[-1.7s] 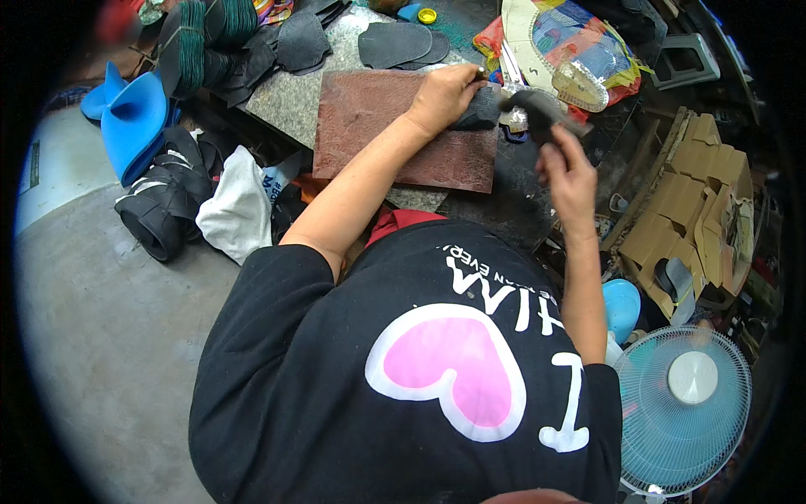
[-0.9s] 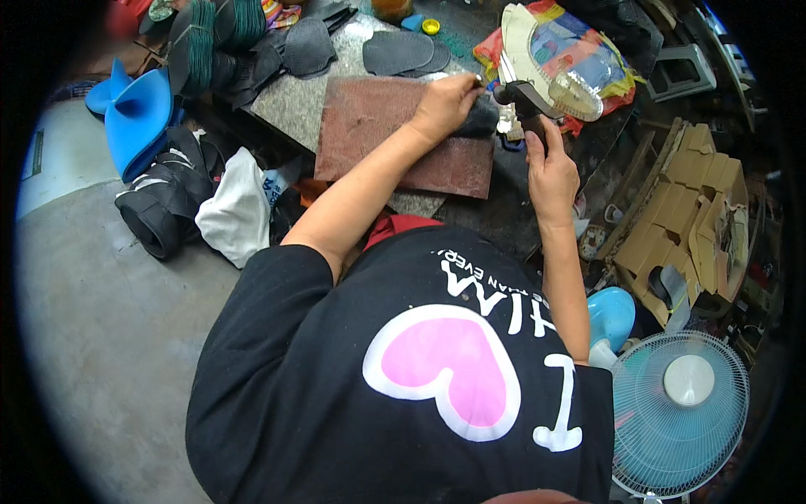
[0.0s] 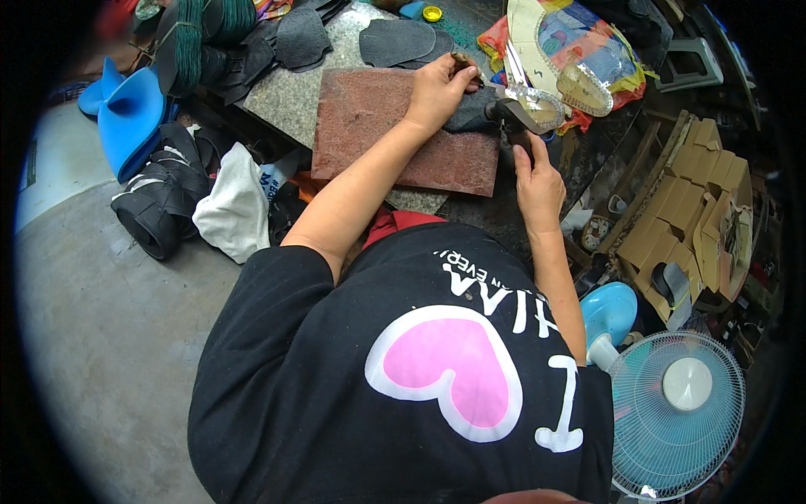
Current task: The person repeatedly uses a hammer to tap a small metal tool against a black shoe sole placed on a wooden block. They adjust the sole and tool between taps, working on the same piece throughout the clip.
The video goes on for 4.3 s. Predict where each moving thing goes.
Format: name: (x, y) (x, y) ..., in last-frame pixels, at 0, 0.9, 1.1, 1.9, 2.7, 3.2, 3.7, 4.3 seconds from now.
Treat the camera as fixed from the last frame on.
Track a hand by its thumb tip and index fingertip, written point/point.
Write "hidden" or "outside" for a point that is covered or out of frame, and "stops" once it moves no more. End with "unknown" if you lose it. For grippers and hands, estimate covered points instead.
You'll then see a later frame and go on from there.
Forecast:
cobbler's hammer with wooden handle: (516, 129) (477, 154) (478, 153) (478, 153) (478, 153) (497, 156) (555, 116) (526, 122)
small metal punch tool: (461, 64) (457, 65) (457, 66) (463, 70) (466, 71) (480, 72) (502, 80) (490, 75)
left hand: (472, 68)/(473, 67) (471, 70)/(470, 70) (468, 70)/(468, 69) (474, 78)/(475, 74) (480, 81)/(478, 76) (489, 83)/(483, 75) (494, 87)/(496, 79) (490, 81)/(483, 76)
right hand: (516, 148)/(526, 135) (493, 170)/(498, 147) (503, 121)/(508, 113) (499, 97)/(495, 98) (508, 135)/(518, 129) (510, 171)/(521, 153) (559, 132)/(571, 111) (526, 144)/(537, 125)

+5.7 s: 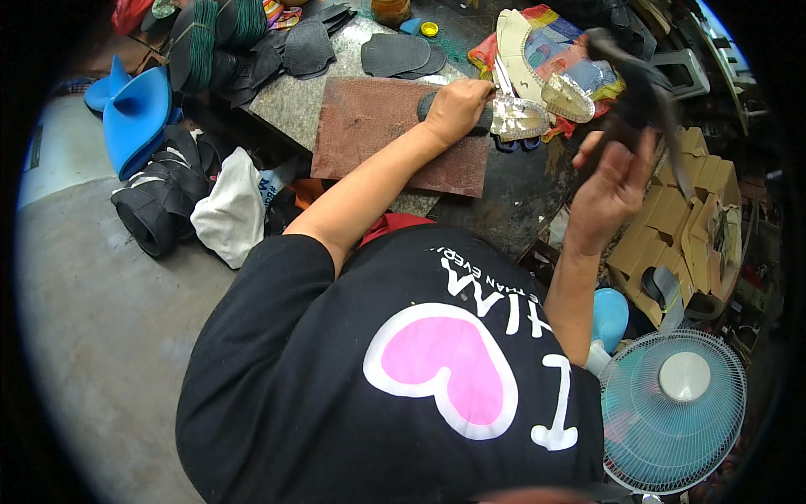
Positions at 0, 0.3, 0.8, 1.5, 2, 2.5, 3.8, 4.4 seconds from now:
cobbler's hammer with wooden handle: (630, 113) (524, 130) (453, 165) stops
black textured sole piece: (471, 118) (471, 117) (467, 106) (498, 121) (484, 136) (483, 140) (482, 167) (483, 154)
small metal punch tool: (492, 89) (479, 81) (496, 105) (429, 102) (448, 109) (446, 112) (425, 124) (423, 112)
left hand: (487, 96)/(489, 90) (480, 88)/(477, 84) (495, 113)/(495, 102) (447, 100)/(445, 111) (462, 141)/(463, 119) (457, 146)/(464, 125) (447, 150)/(434, 136) (449, 132)/(433, 120)
right hand: (600, 145)/(612, 122) (525, 152)/(535, 134) (497, 141)/(506, 131) (504, 142)/(501, 134) (511, 144)/(497, 141) (510, 146)/(505, 144) (515, 136)/(508, 133) (519, 126)/(513, 124)

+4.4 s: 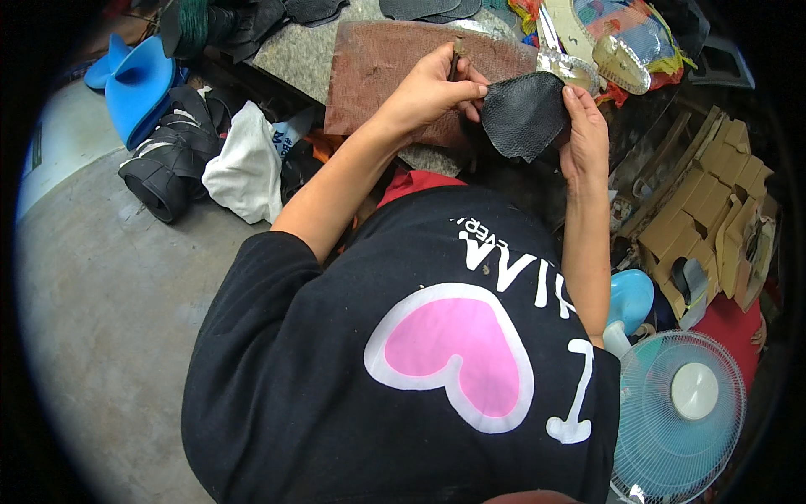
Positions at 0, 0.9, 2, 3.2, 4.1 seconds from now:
cobbler's hammer with wooden handle: (490, 128) (490, 128) (490, 128) (490, 128) (554, 99)
black textured sole piece: (524, 115) (515, 56) (517, 36) (509, 40) (511, 42)
small metal punch tool: (455, 62) (457, 18) (485, 30) (488, 44) (486, 37)
left hand: (485, 87)/(466, 71) (483, 34)/(468, 25) (484, 51)/(474, 35) (491, 62)/(484, 44) (493, 62)/(486, 41)
right hand: (567, 87)/(559, 83) (516, 78)/(528, 61) (526, 51)/(547, 23) (527, 80)/(519, 72) (552, 122)/(560, 107)

